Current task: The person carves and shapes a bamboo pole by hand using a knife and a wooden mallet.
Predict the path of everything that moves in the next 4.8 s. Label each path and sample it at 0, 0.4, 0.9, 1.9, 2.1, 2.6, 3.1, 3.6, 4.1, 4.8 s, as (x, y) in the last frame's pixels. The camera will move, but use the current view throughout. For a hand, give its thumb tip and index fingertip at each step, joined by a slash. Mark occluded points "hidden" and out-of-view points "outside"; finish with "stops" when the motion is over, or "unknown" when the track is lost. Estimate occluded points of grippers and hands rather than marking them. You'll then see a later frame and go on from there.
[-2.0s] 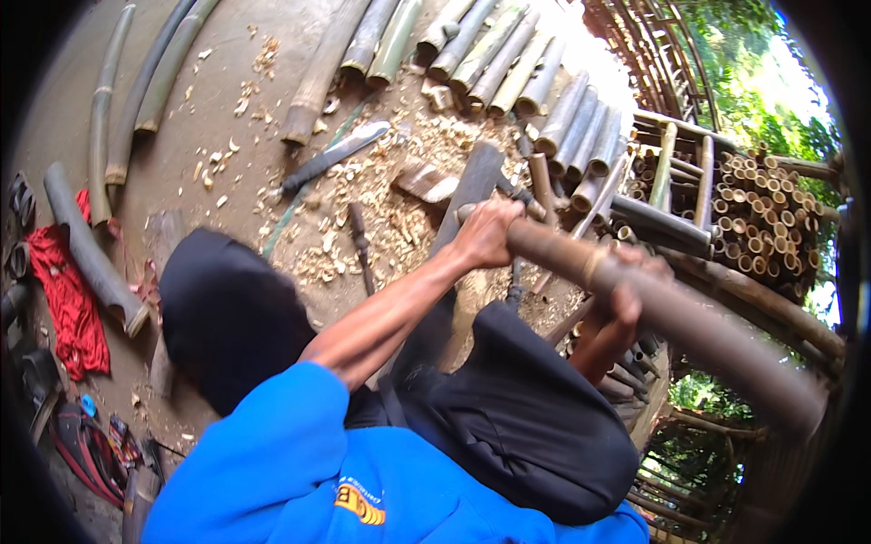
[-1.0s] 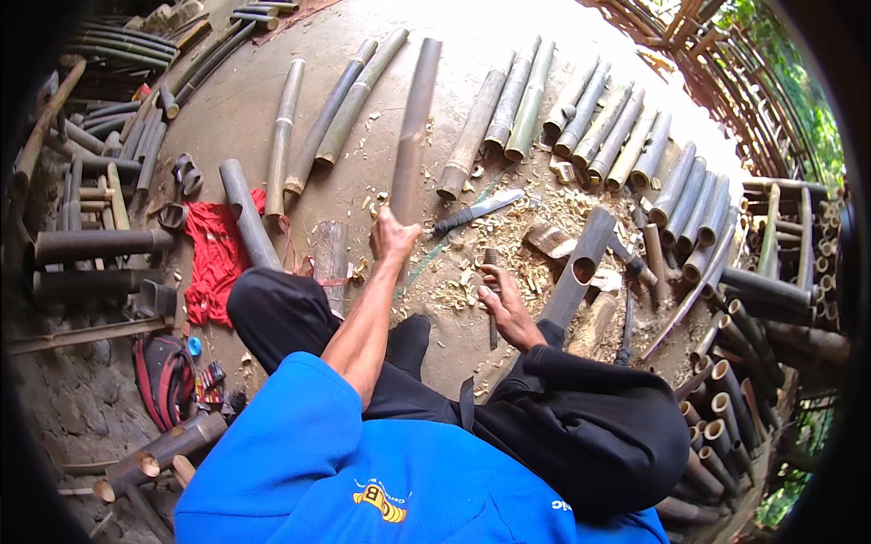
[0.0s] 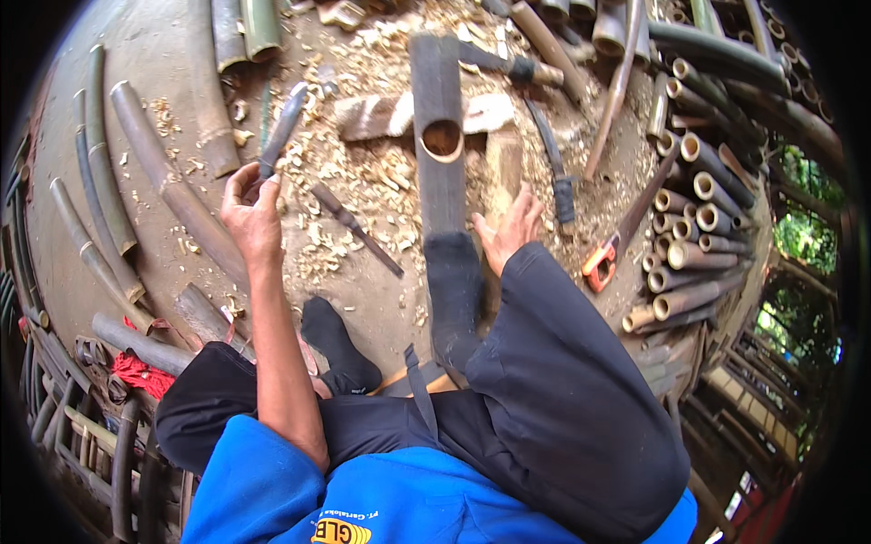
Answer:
dark grey bamboo tube with carved hole: (441, 170) (441, 170) (431, 203) (434, 186) (422, 185) (435, 201) (444, 199) (415, 176) (437, 165) (437, 165)
knife with black-wrapped handle: (282, 132) (282, 132) (282, 132) (282, 132) (282, 132) (282, 132) (282, 132) (282, 132) (272, 146) (524, 141)
left hand: (276, 176)/(261, 164) (382, 189)/(372, 175) (451, 205)/(409, 167) (413, 169)/(393, 130) (437, 203)/(413, 175) (452, 214)/(433, 191) (462, 201)/(431, 183) (451, 199)/(414, 175) (275, 174)/(255, 161) (229, 114)/(201, 117)
right hand: (489, 218)/(524, 178) (555, 299)/(590, 259) (582, 349)/(608, 322) (583, 284)/(592, 257) (561, 217)/(569, 190) (424, 170)/(436, 151) (456, 182)/(463, 148) (455, 277)/(454, 231) (421, 231)/(417, 214) (503, 167)/(499, 152)

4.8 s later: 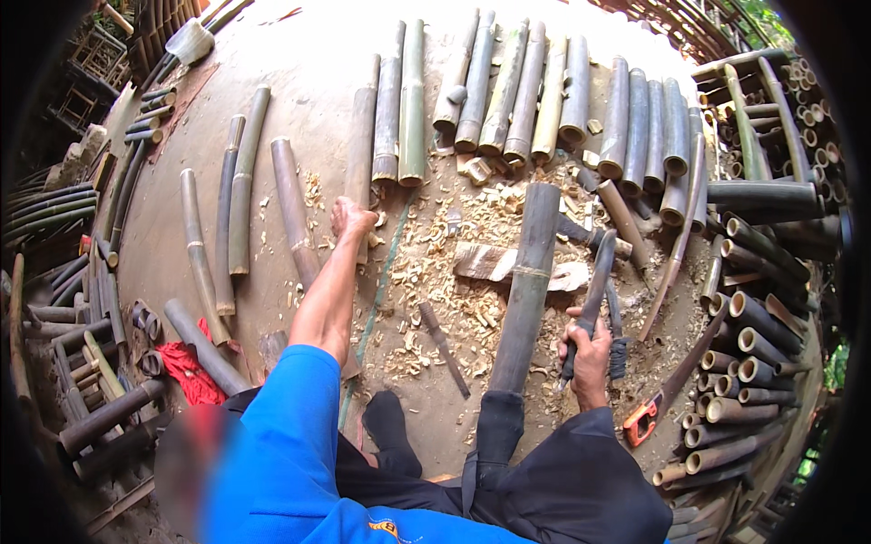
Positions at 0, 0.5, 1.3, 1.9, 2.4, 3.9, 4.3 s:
grey-brown bamboo pole: (359, 170) (374, 102) (390, 239) (407, 258) (415, 295) (641, 332) (644, 310)
knife with black-wrapped handle: (592, 306) (601, 308) (527, 333) (529, 349) (527, 354) (568, 268) (599, 273)
left hand: (371, 217)/(347, 207) (285, 165)/(303, 163) (429, 239)/(405, 226) (394, 243)/(404, 236) (433, 266)/(428, 263) (699, 339)/(700, 312) (699, 309)/(692, 286)
right hand: (573, 325)/(572, 313) (583, 337)/(581, 329) (522, 352)/(512, 346) (520, 362)/(513, 358) (519, 376)/(510, 362) (568, 330)/(577, 301) (614, 333)/(619, 326)

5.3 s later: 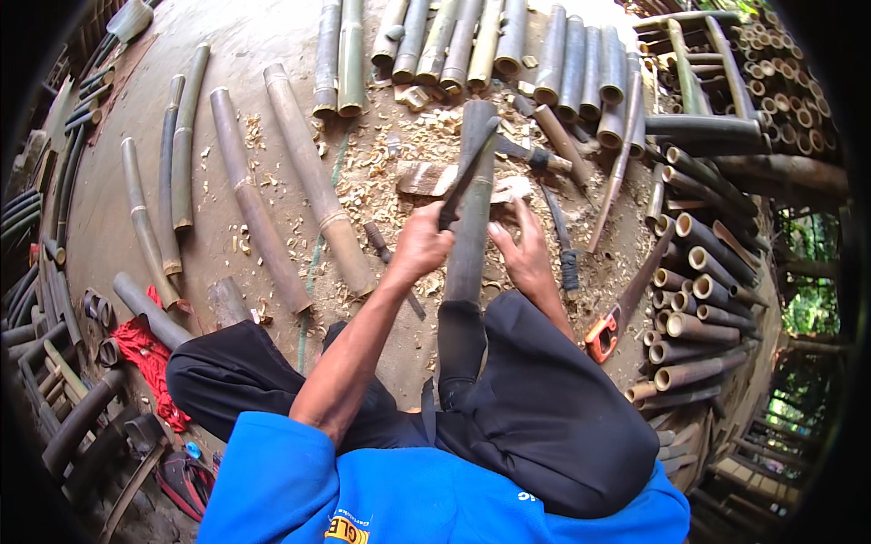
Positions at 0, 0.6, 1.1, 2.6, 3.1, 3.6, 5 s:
knife with black-wrapped handle: (461, 181) (320, 186) (404, 125) (455, 174) (456, 178) (454, 181) hidden
frayed wooden club mallet: (534, 288) (534, 288) (534, 288) (686, 59) (676, 93) (564, 104) (490, 226)
left hand: (449, 234)/(450, 210) (339, 216)/(341, 210) (404, 152)/(397, 155) (444, 178)/(418, 171) (445, 182)/(418, 174) (441, 188)/(411, 181) (398, 233)/(394, 224)
right hand: (494, 226)/(517, 197) (546, 315)/(579, 296) (546, 331)/(582, 309) (645, 78)/(672, 55) (604, 125)/(636, 97) (544, 163)/(564, 136) (553, 268)/(562, 226)

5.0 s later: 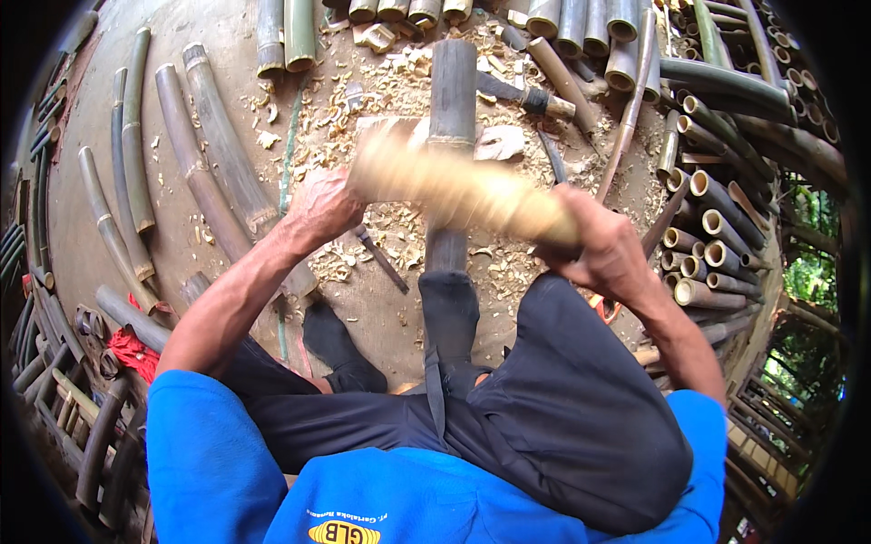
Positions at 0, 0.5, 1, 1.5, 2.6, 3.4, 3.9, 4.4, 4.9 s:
knife with black-wrapped handle: hidden (383, 190) (394, 188) (407, 186) (394, 183) (417, 111) (417, 129) (411, 133) (417, 126)
frayed wooden club mallet: (465, 192) (485, 198) (501, 192) (493, 245) (497, 270) (644, 111) (608, 117) (599, 73) (550, 52)
left hand: (359, 205)/(352, 195) (350, 189)/(347, 194) (362, 191)/(357, 195) (362, 187)/(358, 189) (350, 180)/(346, 185) (392, 120)/(363, 128) (403, 134)/(368, 138) (392, 144)/(362, 141) (401, 139)/(370, 137)
right hand: (544, 247)/(556, 196) (545, 188)/(543, 168) (548, 177)/(543, 160) (538, 193)/(535, 179) (519, 198)/(518, 189) (616, 168)/(622, 145) (593, 181)/(601, 146) (551, 184)/(579, 137) (537, 131)/(573, 75)

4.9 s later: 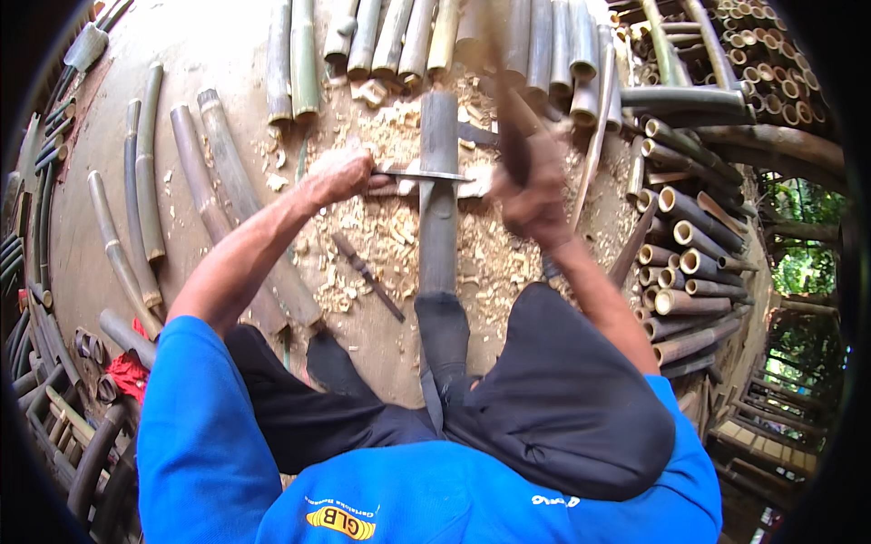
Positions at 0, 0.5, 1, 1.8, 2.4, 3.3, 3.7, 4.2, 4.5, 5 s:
knife with black-wrapped handle: (403, 173) (388, 178) (385, 183) (391, 230) (390, 230) (387, 231) (388, 231) (384, 229) stops
frayed wooden club mallet: (508, 102) (444, 163) (432, 169) (550, 144) (444, 161) (433, 307) (434, 306) (446, 286) (448, 315) (448, 253)
left hand: (390, 185)/(363, 184) (384, 187)/(354, 182) (383, 192)/(351, 186) (365, 243)/(355, 223) (362, 234)/(353, 228) (353, 239)/(345, 231) (353, 239)/(344, 232) (348, 229)/(344, 227) (349, 228)/(347, 227) (347, 222)/(345, 222)
right hand: (501, 168)/(527, 118) (476, 171)/(487, 125) (457, 222)/(464, 171) (537, 178)/(540, 173) (494, 232)/(500, 182) (499, 281)/(478, 252) (502, 281)/(480, 250) (501, 246)/(496, 235) (496, 252)/(489, 243) (500, 240)/(495, 227)

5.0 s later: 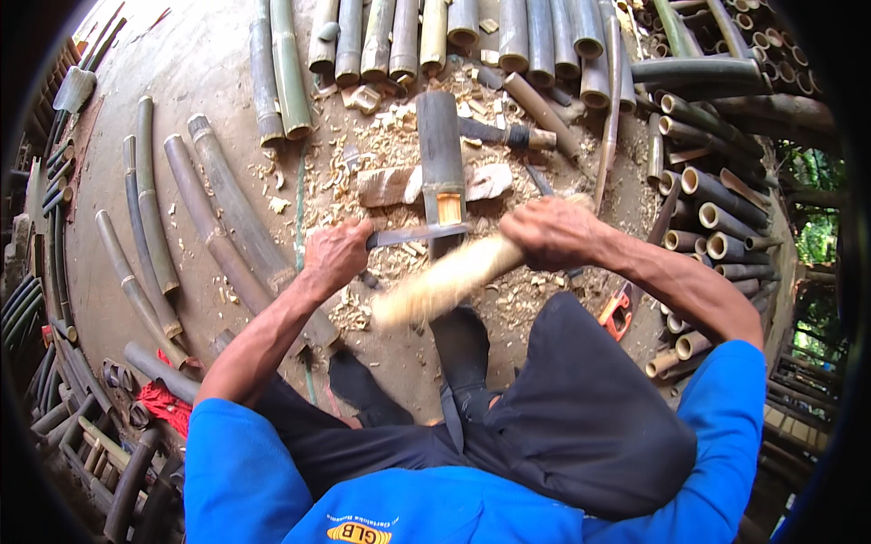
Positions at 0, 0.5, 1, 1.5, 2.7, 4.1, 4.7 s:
knife with black-wrapped handle: (400, 235) (398, 233) (399, 229) (363, 130) (397, 196) (396, 235) (398, 229)
frayed wooden club mallet: (470, 265) (478, 233) (481, 225) (539, 114) (475, 132) (466, 282) (470, 299)
left hand: (363, 236)/(361, 237) (362, 231)/(362, 230) (366, 229)/(365, 228) (361, 161)/(361, 185) (379, 206)/(348, 208) (357, 241)/(355, 239) (357, 234)/(357, 233)
right hand: (525, 248)/(519, 235) (514, 248)/(517, 232) (529, 219)/(525, 200) (553, 197)/(565, 142) (487, 184)/(504, 144) (503, 239)/(491, 221) (495, 247)/(480, 228)

